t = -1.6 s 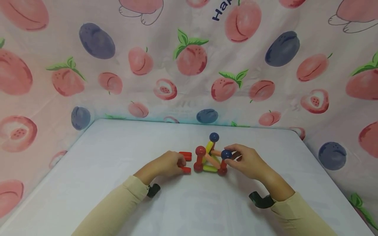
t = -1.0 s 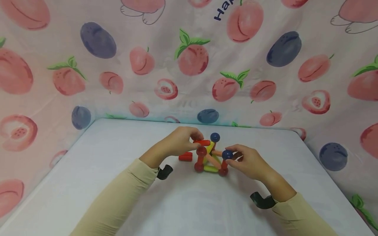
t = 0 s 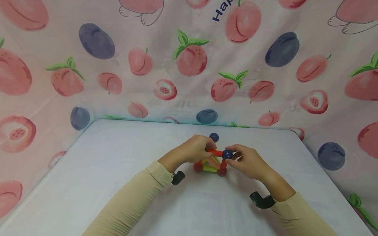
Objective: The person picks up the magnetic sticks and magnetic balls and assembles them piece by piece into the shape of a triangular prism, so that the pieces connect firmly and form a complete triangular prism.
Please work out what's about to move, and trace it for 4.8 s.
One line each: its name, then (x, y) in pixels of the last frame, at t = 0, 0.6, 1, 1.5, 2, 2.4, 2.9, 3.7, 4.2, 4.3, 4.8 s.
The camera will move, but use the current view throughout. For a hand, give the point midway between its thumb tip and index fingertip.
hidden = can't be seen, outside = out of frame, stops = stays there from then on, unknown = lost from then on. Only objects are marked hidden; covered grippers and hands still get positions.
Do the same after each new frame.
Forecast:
red magnetic stick: (215, 153) (214, 153) (211, 155) (206, 156) (207, 152) (207, 149) (207, 145) (206, 142) stops
left hand: (215, 154) (209, 151) (203, 149) (201, 145) (217, 165) (216, 166) (204, 155) (200, 148) (189, 154) (188, 156) (186, 161)
right hand: (227, 155) (227, 156) (223, 160) (224, 160) (225, 147) (225, 149) (226, 154) stops

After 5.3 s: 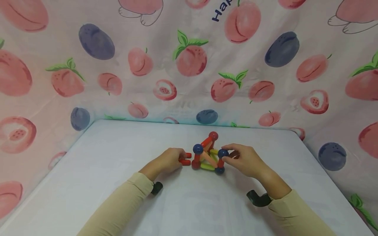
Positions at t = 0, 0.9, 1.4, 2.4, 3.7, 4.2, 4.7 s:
red magnetic stick: (185, 163) (185, 166) (186, 164) (207, 149) (212, 151) stops
left hand: (185, 163) (186, 167) (187, 165) (209, 150) (213, 152) (214, 153) (208, 150)

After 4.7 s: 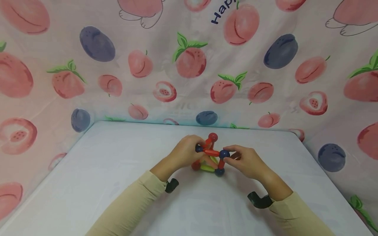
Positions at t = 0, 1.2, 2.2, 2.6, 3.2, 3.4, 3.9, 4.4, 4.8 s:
red magnetic stick: (208, 142) (210, 146) (215, 147) (218, 148) stops
red magnetic stick: (211, 153) (207, 156) (205, 151) (206, 147) stops
left hand: (207, 151) (201, 147) (206, 160) (201, 155) (195, 149) (189, 149) (189, 156) (186, 162) (184, 155)
right hand: (224, 155) (225, 146) (226, 152) (222, 158) stops

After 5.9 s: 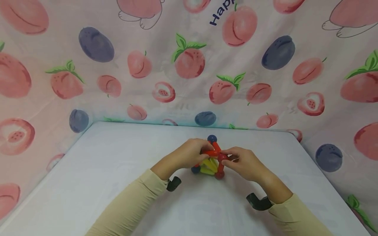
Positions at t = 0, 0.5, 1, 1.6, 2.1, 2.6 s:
magnetic stick-and-ball structure: (209, 159) (209, 159) (209, 159) (210, 159) (209, 159) (200, 159)
red magnetic stick: (217, 147) (217, 147) (217, 147) (218, 148) (217, 147) (208, 147)
red magnetic stick: hidden hidden hidden hidden (206, 145) (196, 146)
red magnetic stick: (210, 153) (211, 154) (212, 156) (213, 156) (211, 155) (201, 155)
left hand: (212, 154) (211, 154) (211, 156) (210, 156) (203, 153) (194, 155)
right hand: (223, 157) (222, 157) (222, 157) (223, 157) (222, 156) (215, 157)

